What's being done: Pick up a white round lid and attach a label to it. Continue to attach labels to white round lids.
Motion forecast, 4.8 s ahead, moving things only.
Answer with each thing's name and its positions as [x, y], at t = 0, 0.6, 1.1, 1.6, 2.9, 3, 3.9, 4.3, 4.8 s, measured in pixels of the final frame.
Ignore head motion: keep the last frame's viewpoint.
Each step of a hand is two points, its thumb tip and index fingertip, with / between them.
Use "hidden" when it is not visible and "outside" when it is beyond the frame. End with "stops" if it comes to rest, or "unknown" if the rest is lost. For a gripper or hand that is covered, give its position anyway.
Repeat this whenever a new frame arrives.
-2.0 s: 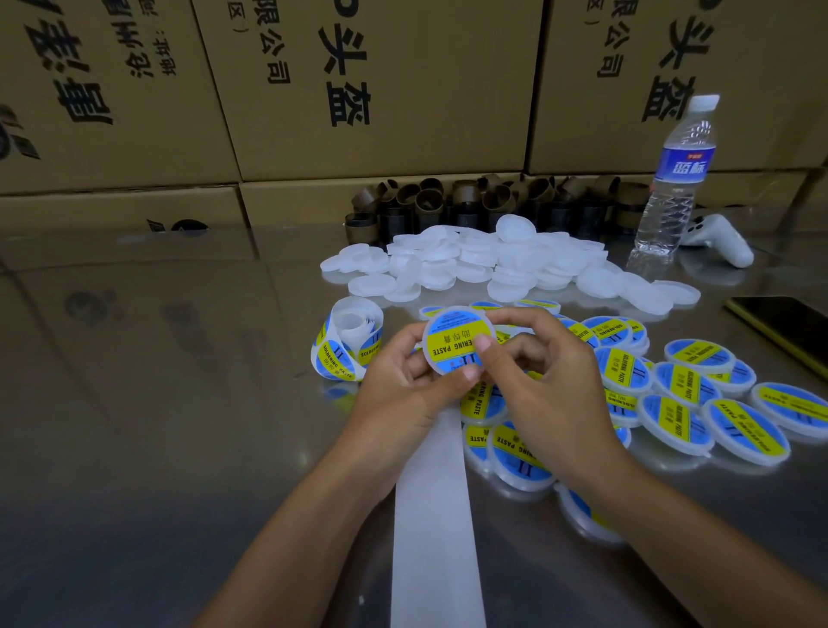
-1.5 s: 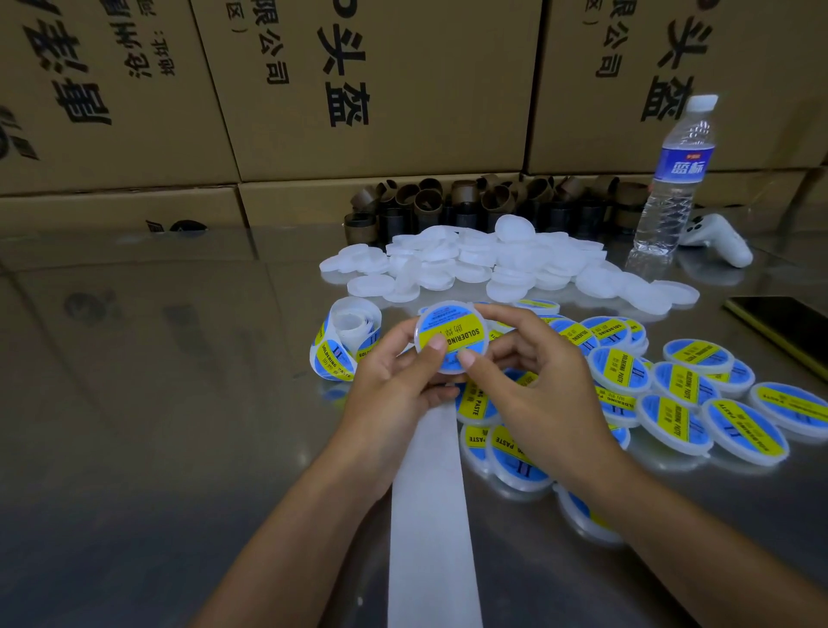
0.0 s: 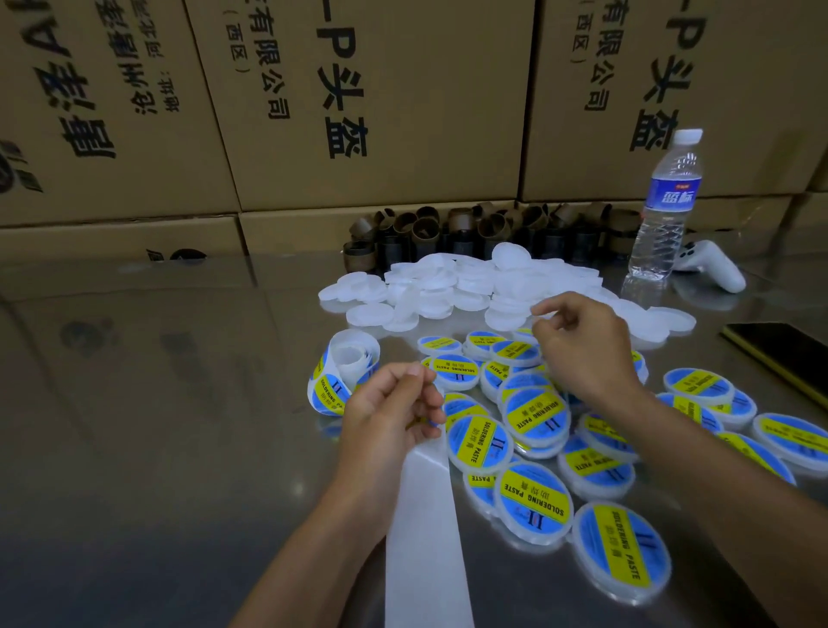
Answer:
white round lid: [506, 319] [506, 319] [500, 313] [501, 312] [399, 393] [394, 394] [380, 397] [395, 404] [397, 403]
long white strip of label paper: [424, 524] [428, 491] [425, 501] [423, 497] [419, 521] [420, 522] [481, 497] [463, 502] [452, 506]
round blue and yellow label: hidden hidden hidden hidden hidden [426, 413] [469, 380] [451, 384] [450, 394]
left hand: [418, 368]/[437, 383] [426, 375]/[445, 384] [425, 373]/[440, 386] [418, 370]/[438, 384] [400, 355]/[424, 354] [392, 352]/[418, 354] [388, 358]/[401, 351] [430, 369]/[432, 362] [443, 378]/[429, 348]
right hand: [537, 319]/[527, 313] [508, 296]/[507, 285] [493, 309]/[497, 306] [491, 313]/[500, 304] [433, 409]/[432, 377] [448, 403]/[446, 370] [495, 374]/[492, 359] [473, 381]/[475, 368] [460, 373]/[452, 355]

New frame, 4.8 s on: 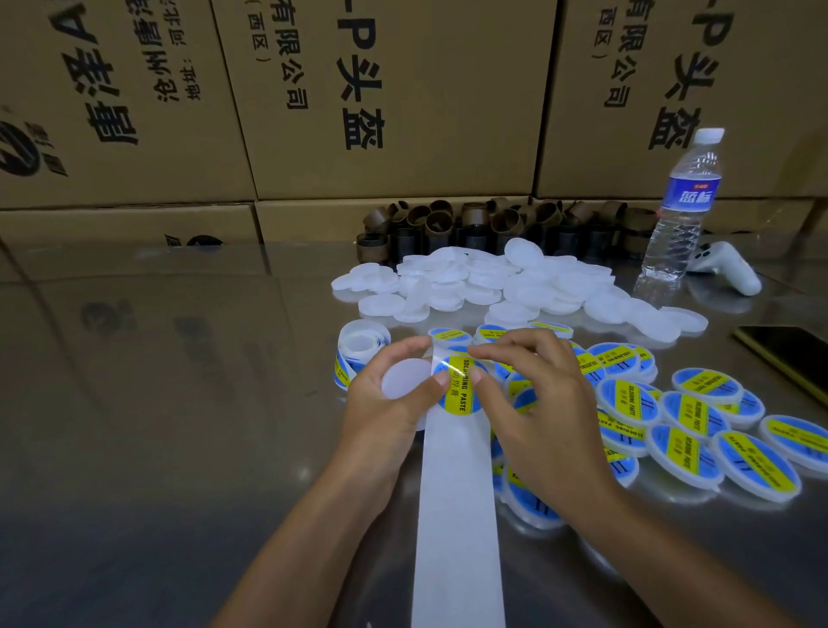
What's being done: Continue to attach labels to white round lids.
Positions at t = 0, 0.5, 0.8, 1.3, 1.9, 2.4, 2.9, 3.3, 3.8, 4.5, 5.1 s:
white round lid: [409, 390] [413, 391] [416, 392] [411, 402] [404, 396] [400, 390] [422, 395] [427, 396] [433, 394] [441, 396] [447, 397]
long white strip of label paper: [458, 492] [457, 497] [452, 493] [463, 493] [463, 493] [461, 495] [463, 501] [470, 502] [468, 507] [464, 515] [472, 514]
round blue and yellow label: [459, 385] [462, 390] [464, 395] [462, 400] [478, 326] [491, 281] [496, 279] [470, 340] [434, 393] [441, 396] [447, 397]
left hand: [453, 369]/[440, 339] [456, 380]/[447, 343] [468, 376]/[460, 348] [434, 361]/[456, 365] [437, 364]/[440, 356] [432, 357]/[433, 351] [431, 350]/[454, 346] [412, 335]/[456, 354] [380, 325]/[465, 340] [397, 328]/[472, 348] [462, 368]/[482, 340]
right hand: [470, 364]/[463, 347] [469, 369]/[463, 354] [472, 373]/[471, 368] [480, 379]/[469, 376] [502, 375]/[494, 344] [441, 414]/[478, 309] [449, 407]/[481, 308] [476, 364]/[484, 356] [442, 390]/[460, 385] [446, 388]/[463, 386] [457, 378]/[470, 388]

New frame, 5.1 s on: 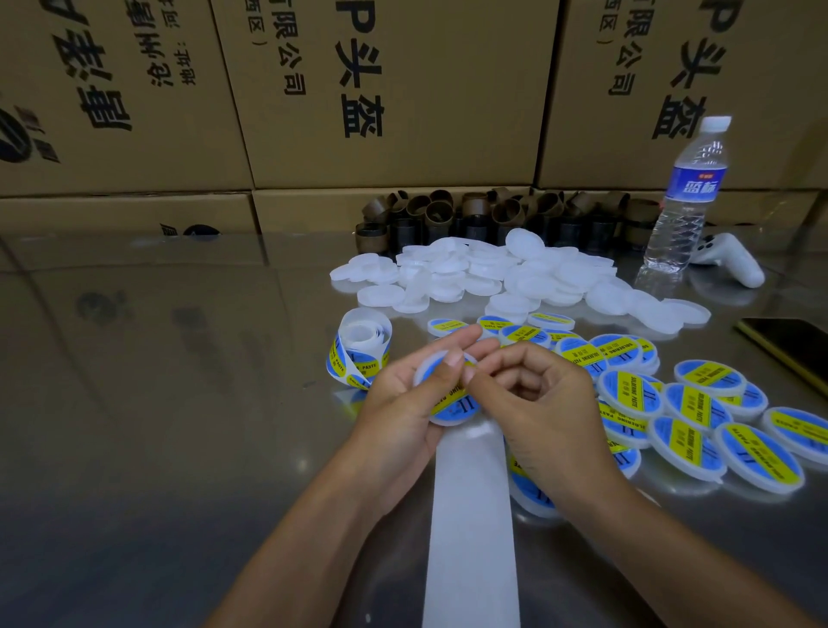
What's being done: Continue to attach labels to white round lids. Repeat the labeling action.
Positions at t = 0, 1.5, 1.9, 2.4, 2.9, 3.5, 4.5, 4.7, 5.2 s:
white round lid: [448, 387] [460, 356] [460, 356] [467, 359] [460, 354] [503, 374] [496, 380] stops
white round lid: [514, 304] [514, 304] [514, 304] [514, 304] [514, 304] [514, 304] [508, 303] [504, 300] [465, 297]
long white strip of label paper: [472, 505] [453, 502] [455, 502] [459, 502] [450, 501] [449, 493] [453, 469] [452, 472] [450, 483]
round blue and yellow label: [448, 387] [460, 356] [460, 356] [467, 359] [460, 354] [503, 373] [496, 379] stops
left hand: [463, 357]/[484, 330] [464, 355]/[475, 340] [477, 366]/[480, 339] [465, 361]/[483, 343] [448, 343]/[474, 342] [401, 343]/[425, 339] [411, 351]/[433, 353] [409, 349]/[431, 353] [406, 346]/[426, 348]
right hand: [458, 368]/[471, 378] [473, 349]/[466, 373] [475, 353]/[478, 338] [491, 342]/[488, 348] [464, 362]/[474, 338] [516, 358]/[508, 341] [504, 293]/[532, 299] [504, 291]/[522, 295] [493, 285]/[484, 291]

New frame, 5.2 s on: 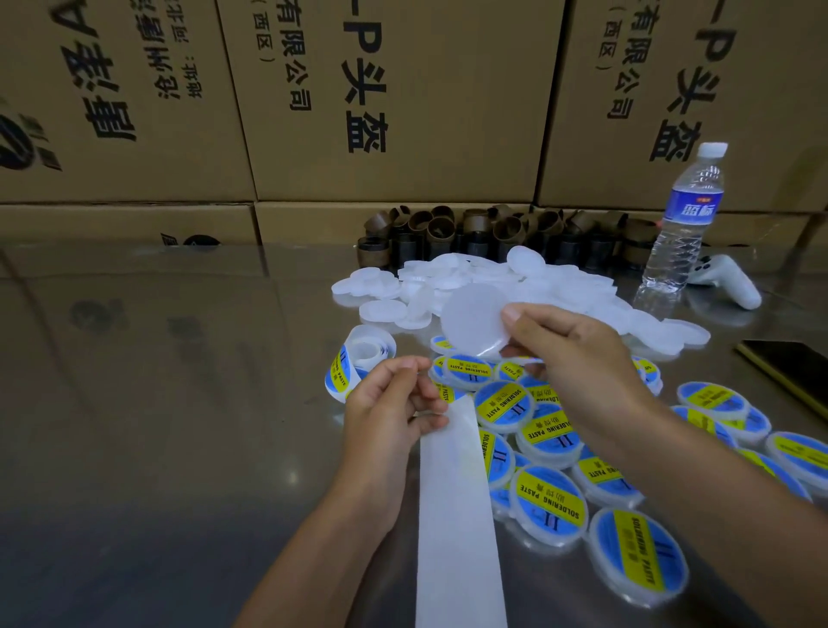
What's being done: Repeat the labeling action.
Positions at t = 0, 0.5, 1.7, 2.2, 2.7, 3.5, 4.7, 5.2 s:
white round lid: [476, 320] [439, 392] [419, 402] [422, 406] [428, 408] [419, 411] [449, 407] [453, 409]
long white strip of label paper: [457, 508] [464, 522] [512, 494] [486, 505] [480, 512] [497, 512] [506, 524] [513, 536]
round blue and yellow label: [444, 394] hidden [486, 372] [466, 396] [471, 406] [532, 365] [479, 369] [451, 404]
left hand: [412, 365]/[433, 368] [457, 354]/[459, 362] [418, 370]/[427, 360] [451, 373]/[447, 362] [456, 371]/[455, 359] [448, 372]/[436, 365] [408, 342]/[468, 355] [414, 344]/[469, 356]
right hand: [501, 307]/[492, 312] [462, 386]/[463, 386] [506, 368]/[505, 350] [489, 374]/[485, 368] [468, 382]/[461, 366] [522, 380]/[510, 369] [475, 374]/[479, 367] [451, 403]/[464, 395]

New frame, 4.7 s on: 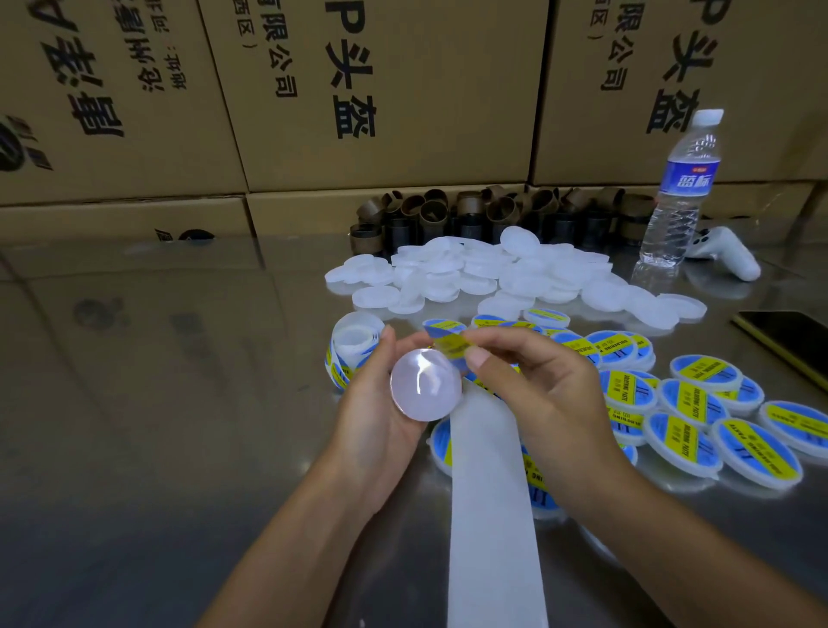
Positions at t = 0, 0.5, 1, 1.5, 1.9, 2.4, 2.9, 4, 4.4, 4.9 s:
white round lid: [426, 385] [430, 386] [437, 388] [442, 386] [445, 388] [447, 390] [451, 390] [432, 375] [455, 365] [459, 359]
long white strip of label paper: [492, 499] [499, 510] [500, 511] [502, 512] [503, 511] [503, 515] [507, 521] [474, 525] stops
round blue and yellow label: [458, 347] [432, 383] [438, 388] [443, 386] [445, 388] [447, 390] [451, 390] [432, 375] [455, 365] [459, 359]
left hand: [392, 324]/[451, 334] [397, 325]/[454, 336] [440, 344]/[466, 334] [439, 392]/[473, 338] [443, 386]/[472, 337] [454, 368]/[472, 341] [459, 370]/[479, 341] [443, 353]/[450, 321] [464, 370]/[467, 339] [450, 352]/[466, 336]
right hand: [455, 352]/[457, 344] [433, 382]/[444, 373] [442, 375]/[449, 374] [446, 376]/[457, 371] [450, 378]/[460, 373] [458, 361]/[464, 372] [457, 368]/[473, 372] [453, 363]/[451, 365] [477, 344]/[473, 356] [486, 341]/[476, 351]

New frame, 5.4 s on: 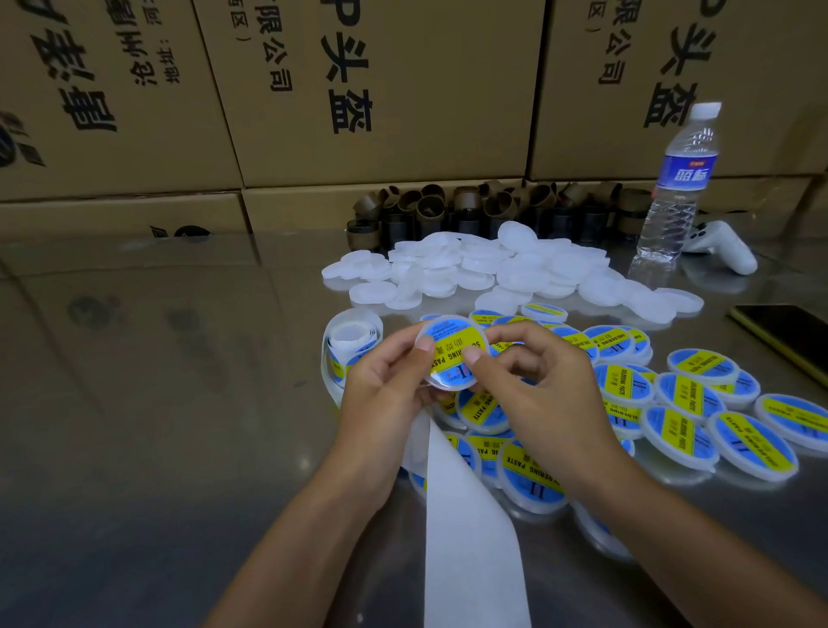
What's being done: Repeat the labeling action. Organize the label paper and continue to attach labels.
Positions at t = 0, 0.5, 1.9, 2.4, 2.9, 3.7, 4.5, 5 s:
white round lid: [452, 352] [522, 353] [547, 366] stops
white round lid: [652, 308] [652, 308] [652, 308] [652, 308] [652, 308] [652, 308] [641, 297] [590, 254]
long white strip of label paper: [470, 521] [463, 519] [468, 450] [452, 454] hidden hidden [431, 464] [433, 472]
round blue and yellow label: [452, 352] [522, 353] [547, 366] stops
left hand: [432, 337]/[451, 322] [295, 371]/[293, 334] [348, 330]/[358, 328] [429, 328]/[440, 344] unknown
right hand: [464, 344]/[473, 339] [532, 340]/[542, 320] [449, 353]/[441, 362] [431, 371]/[420, 358] unknown

